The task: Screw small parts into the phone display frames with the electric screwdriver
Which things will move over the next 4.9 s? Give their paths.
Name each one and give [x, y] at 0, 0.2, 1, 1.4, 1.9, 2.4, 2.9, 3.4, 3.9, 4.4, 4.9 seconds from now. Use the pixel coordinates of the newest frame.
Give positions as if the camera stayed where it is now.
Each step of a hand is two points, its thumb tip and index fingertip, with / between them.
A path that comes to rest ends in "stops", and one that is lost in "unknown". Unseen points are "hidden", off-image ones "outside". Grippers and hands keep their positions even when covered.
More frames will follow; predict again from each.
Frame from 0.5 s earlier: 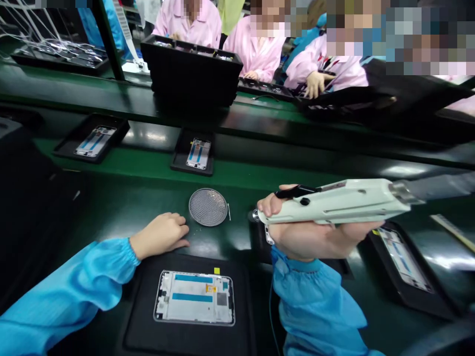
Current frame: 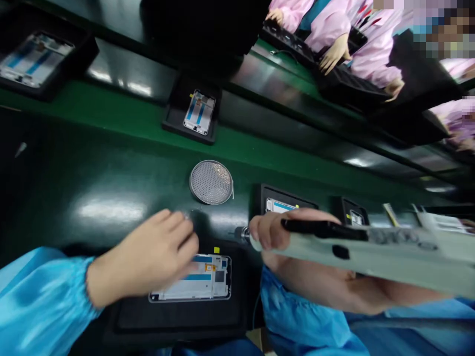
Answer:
pale green electric screwdriver: [364, 255] [334, 265] [265, 260] [258, 262] [257, 263] [270, 267] [286, 272] [269, 259] [252, 262] [267, 268] [352, 245]
left hand: [198, 261]/[189, 241] [194, 313]/[198, 258] [198, 292]/[199, 252] [199, 292]/[200, 250] [202, 294]/[205, 252] [212, 292]/[211, 248] [213, 293]/[214, 247] [212, 291]/[211, 248] [213, 291]/[212, 249] [213, 293]/[214, 247] [189, 245]/[198, 251]
right hand: [466, 284]/[299, 209] [441, 317]/[270, 226] [325, 283]/[224, 232] [292, 273]/[222, 234] [284, 274]/[221, 237] unknown

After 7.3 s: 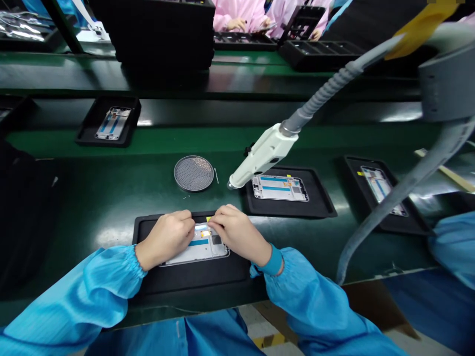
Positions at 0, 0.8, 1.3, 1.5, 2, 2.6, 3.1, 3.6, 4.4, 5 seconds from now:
small thin silver part: hidden [202, 224] [202, 226] [199, 241] [193, 254] [188, 230] [207, 225] stops
left hand: [191, 225]/[189, 232] [194, 225]/[194, 223] [193, 231]/[196, 230] [185, 244]/[194, 243] [179, 255]/[189, 249] [162, 238]/[168, 234] [176, 241]/[181, 237] [186, 238]/[191, 228] [192, 241]/[197, 225] [194, 242]/[197, 228]
right hand: [209, 222]/[209, 227] [214, 222]/[213, 226] [210, 228]/[206, 229] [215, 243]/[205, 237] [215, 260]/[198, 251] [205, 236]/[190, 228] [213, 226]/[207, 226] [214, 226]/[205, 223] [213, 224]/[204, 221] [213, 219]/[210, 224]

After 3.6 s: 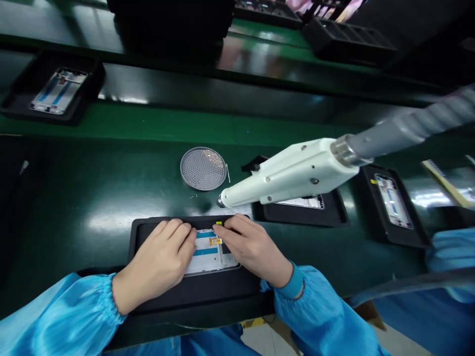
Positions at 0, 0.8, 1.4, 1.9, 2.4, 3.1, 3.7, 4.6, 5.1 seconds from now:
left hand: [191, 245]/[197, 233] [198, 248]/[204, 230] [199, 250]/[202, 233] [202, 254]/[208, 232] [201, 250]/[207, 232] [194, 252]/[206, 234] [193, 249]/[205, 235] [192, 252]/[205, 237] [193, 254]/[203, 241]
right hand: [223, 232]/[212, 227] [223, 231]/[212, 226] [222, 224]/[218, 229] [222, 227]/[222, 233] [225, 229]/[216, 229] [233, 233]/[218, 229] [232, 235]/[217, 227] [227, 231]/[223, 230] [229, 231]/[221, 229]

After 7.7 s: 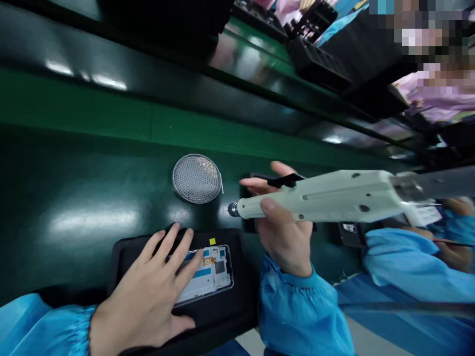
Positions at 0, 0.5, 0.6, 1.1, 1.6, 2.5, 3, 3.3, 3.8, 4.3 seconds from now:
pale green electric screwdriver: [323, 198] [343, 172] [318, 167] [269, 162] [267, 163] [280, 257] [259, 250] [251, 248] [255, 254] [253, 255]
left hand: [203, 319]/[205, 251] [193, 288]/[196, 240] [193, 287]/[196, 239] [196, 285]/[196, 241] [196, 286]/[196, 239] [197, 288]/[194, 239] [200, 287]/[201, 240] stops
right hand: [266, 201]/[273, 173] [303, 179]/[256, 122] [339, 180]/[253, 136] [229, 165]/[227, 149] [229, 167]/[223, 152] [197, 244]/[198, 221] [195, 239]/[193, 222] [191, 241]/[188, 224] [193, 244]/[189, 225] [192, 245]/[185, 226]

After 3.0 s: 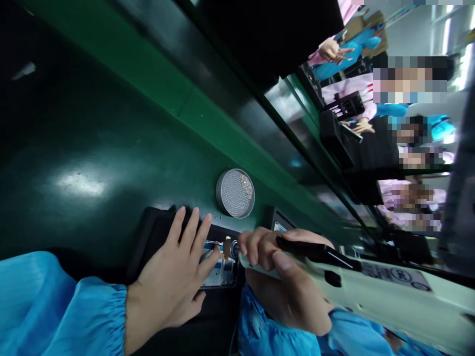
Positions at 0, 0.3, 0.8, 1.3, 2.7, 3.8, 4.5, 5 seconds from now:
pale green electric screwdriver: [356, 286] [348, 281] [350, 288] [350, 289] [444, 308] outside outside outside
phone display frame with blue strips: [208, 264] [208, 264] [208, 264] [208, 264] [208, 264] [199, 255] [216, 313] [210, 318]
left hand: [211, 292]/[224, 248] [212, 293]/[224, 248] [212, 294]/[224, 249] [212, 294]/[224, 247] [203, 284]/[206, 276] [194, 278]/[220, 242] outside/[249, 344] outside
right hand: [280, 252]/[299, 236] [275, 252]/[292, 236] [273, 255]/[291, 238] [272, 256]/[289, 237] [391, 278]/[441, 274] [447, 350]/outside outside outside

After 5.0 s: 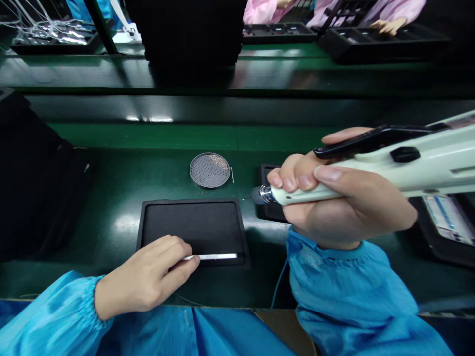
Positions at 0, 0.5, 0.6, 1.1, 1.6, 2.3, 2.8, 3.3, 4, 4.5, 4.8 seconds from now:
pale green electric screwdriver: [397, 168] [396, 169] [398, 167] [458, 151] outside [466, 117] hidden hidden [247, 151] [234, 150] [228, 152]
phone display frame with blue strips: [196, 257] [196, 261] [196, 262] [192, 259] [187, 234] [163, 133] [158, 122] stops
black plastic tray: [193, 235] [193, 235] [193, 235] [193, 235] [186, 238] [159, 131] [150, 125] stops
phone display frame with blue strips: hidden hidden hidden hidden [312, 188] [312, 188] [312, 187] [257, 246] [176, 219] stops
black plastic tray: [298, 195] [298, 195] [298, 195] [298, 195] [298, 195] [298, 195] [303, 198] [263, 260] [177, 227] stops
left hand: [192, 260]/[197, 264] [187, 272]/[205, 261] [187, 272]/[207, 261] [174, 262]/[211, 259] [165, 205]/[175, 200] [140, 129]/[134, 121] [264, 207]/[260, 199] [239, 287]/[236, 283] [200, 209]/[203, 202] [196, 206]/[203, 206] [198, 210]/[201, 208]
right hand: [323, 157]/[333, 143] [321, 163]/[348, 142] [316, 168]/[341, 145] [314, 166]/[337, 155] [355, 144]/[378, 128] [352, 122]/[371, 106] [473, 99]/outside unknown

